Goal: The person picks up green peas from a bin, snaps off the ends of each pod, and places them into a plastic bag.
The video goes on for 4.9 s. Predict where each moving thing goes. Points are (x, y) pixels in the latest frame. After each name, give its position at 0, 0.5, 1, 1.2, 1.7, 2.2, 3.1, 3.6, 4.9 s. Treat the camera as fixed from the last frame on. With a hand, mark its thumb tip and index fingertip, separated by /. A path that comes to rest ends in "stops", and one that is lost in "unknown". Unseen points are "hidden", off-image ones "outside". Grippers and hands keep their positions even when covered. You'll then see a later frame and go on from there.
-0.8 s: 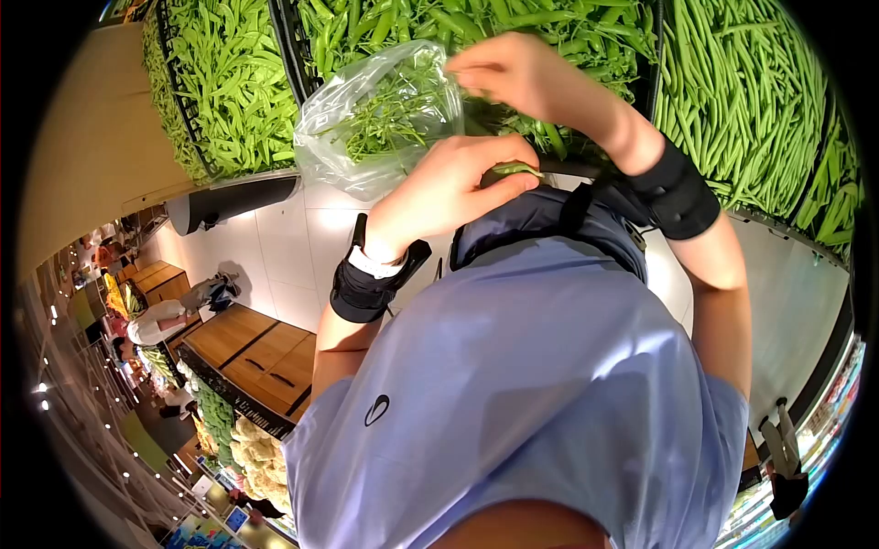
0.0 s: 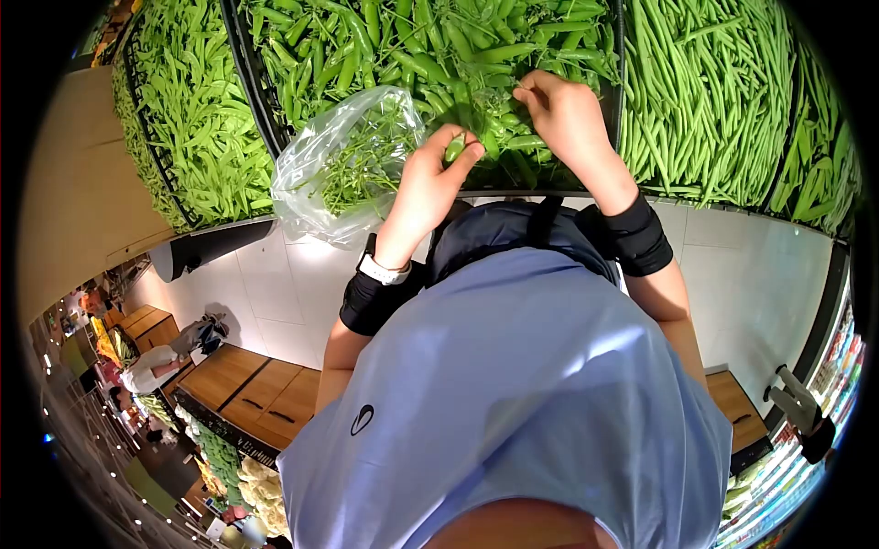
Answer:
handful of green pea pods: (456, 148) (518, 167) (492, 280) (430, 269) (297, 246) (384, 217) (531, 179) (507, 226) (424, 210)
left hand: (476, 147)/(469, 148) (539, 174)/(535, 157) (500, 311)/(495, 303) (323, 246)/(341, 260) (227, 223)/(245, 222) (473, 172)/(463, 127) (545, 188)/(547, 179) (519, 261)/(527, 254) (389, 145)/(392, 161)
right hand: (517, 92)/(527, 89) (567, 155)/(561, 155) (564, 299)/(579, 290) (581, 218)/(573, 223) (486, 120)/(475, 102) (527, 135)/(531, 142) (577, 177)/(571, 182) (623, 215)/(624, 222) (571, 70)/(582, 64)

